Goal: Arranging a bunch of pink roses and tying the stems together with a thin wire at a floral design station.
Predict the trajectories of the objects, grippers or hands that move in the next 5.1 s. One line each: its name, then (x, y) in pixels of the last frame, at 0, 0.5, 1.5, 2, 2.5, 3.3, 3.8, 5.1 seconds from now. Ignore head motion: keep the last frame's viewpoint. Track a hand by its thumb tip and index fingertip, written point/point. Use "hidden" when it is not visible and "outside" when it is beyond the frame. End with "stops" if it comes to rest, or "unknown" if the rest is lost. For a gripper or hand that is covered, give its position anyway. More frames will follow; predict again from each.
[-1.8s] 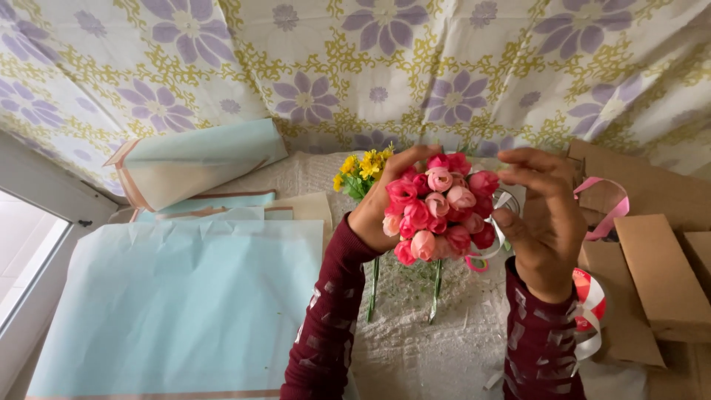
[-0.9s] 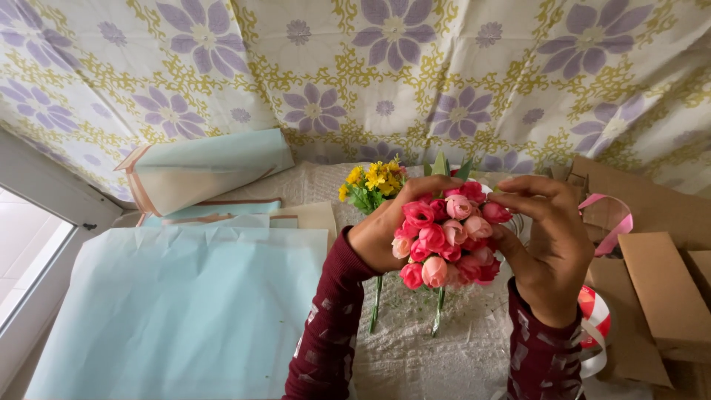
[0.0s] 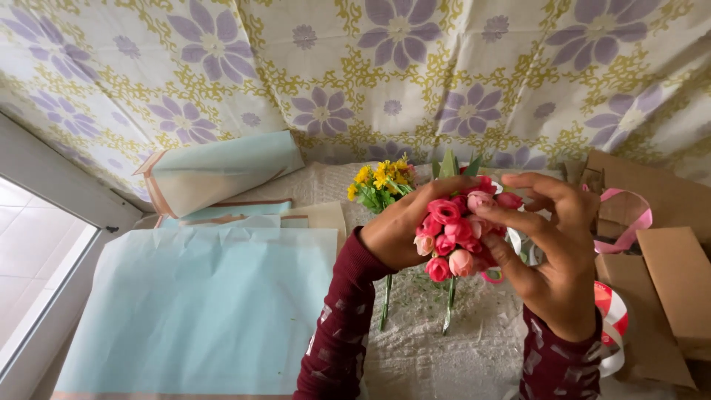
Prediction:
bunch of pink roses: (462, 227) (457, 234) (462, 222) (436, 210) (448, 200) (439, 190) (443, 191) (432, 186)
left hand: (463, 242)/(468, 180) (458, 256)/(466, 186) (460, 230)/(470, 179) (434, 249)/(422, 159) (451, 245)/(427, 152) (452, 229)/(419, 155) (449, 234)/(425, 153) (439, 229)/(408, 152)
right hand: (485, 226)/(481, 205) (474, 232)/(476, 212) (497, 210)/(496, 203) (499, 228)/(506, 206) (468, 253)/(495, 215) (471, 223)/(485, 212) (469, 229)/(479, 218) (481, 235)/(479, 219)

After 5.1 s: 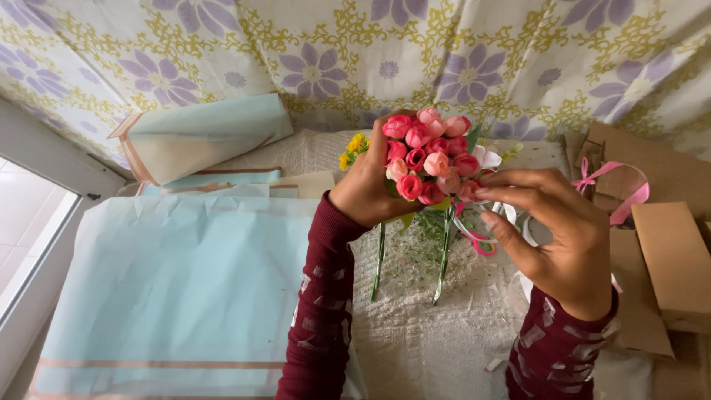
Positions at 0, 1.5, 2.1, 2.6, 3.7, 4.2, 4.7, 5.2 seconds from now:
left hand: (436, 204)/(406, 120) (436, 209)/(414, 129) (435, 206)/(414, 134) (434, 209)/(411, 132) (433, 210)/(405, 120) (437, 215)/(419, 129) (432, 215)/(409, 126) (434, 212)/(413, 128)
right hand: (483, 211)/(481, 195) (463, 216)/(464, 203) (465, 209)/(466, 200) (480, 205)/(467, 204) (486, 214)/(484, 197) (474, 214)/(470, 208) (471, 217)/(467, 204) (464, 215)/(467, 203)

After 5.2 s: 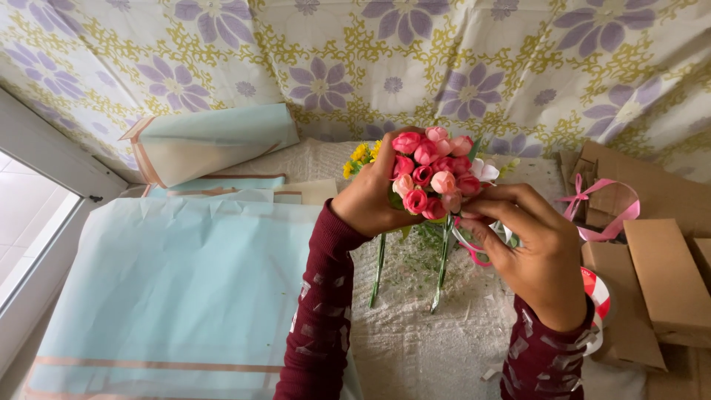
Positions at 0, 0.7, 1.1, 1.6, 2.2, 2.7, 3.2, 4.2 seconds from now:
bunch of pink roses: (434, 173) (433, 173) (434, 172) (430, 161) (434, 165) (425, 154) (421, 145) (452, 158)
left hand: (435, 217)/(417, 137) (434, 216)/(417, 137) (439, 214)/(418, 136) (439, 203)/(407, 136) (443, 206)/(411, 143) (439, 197)/(400, 133) (440, 187)/(398, 126) (469, 207)/(423, 135)
right hand: (464, 220)/(466, 208) (466, 218)/(466, 209) (459, 218)/(465, 208) (460, 211)/(464, 199) (472, 207)/(467, 201) (468, 199)/(478, 184) (466, 200)/(467, 175) (485, 180)/(489, 178)

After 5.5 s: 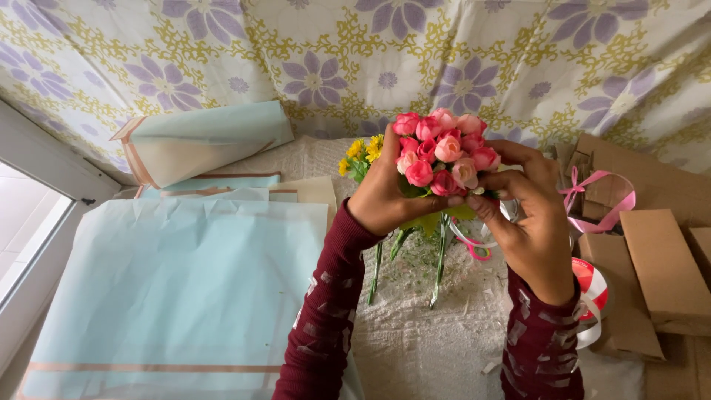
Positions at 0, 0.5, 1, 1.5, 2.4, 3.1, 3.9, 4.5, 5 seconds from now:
bunch of pink roses: (446, 153) (444, 152) (445, 154) (445, 155) (440, 155) (443, 147) (447, 151) (440, 139) (433, 130)
left hand: (457, 201)/(426, 129) (457, 200)/(425, 127) (457, 204)/(426, 128) (457, 204)/(425, 131) (456, 201)/(413, 118) (463, 189)/(411, 131) (465, 203)/(422, 134) (455, 185)/(411, 134) (450, 172)/(401, 130)
right hand: (469, 194)/(473, 191) (471, 194)/(473, 185) (474, 200)/(476, 191) (481, 199)/(477, 190) (479, 192)/(477, 190) (482, 188)/(487, 183) (477, 181)/(477, 179) (487, 176)/(480, 170) (486, 173)/(479, 159)

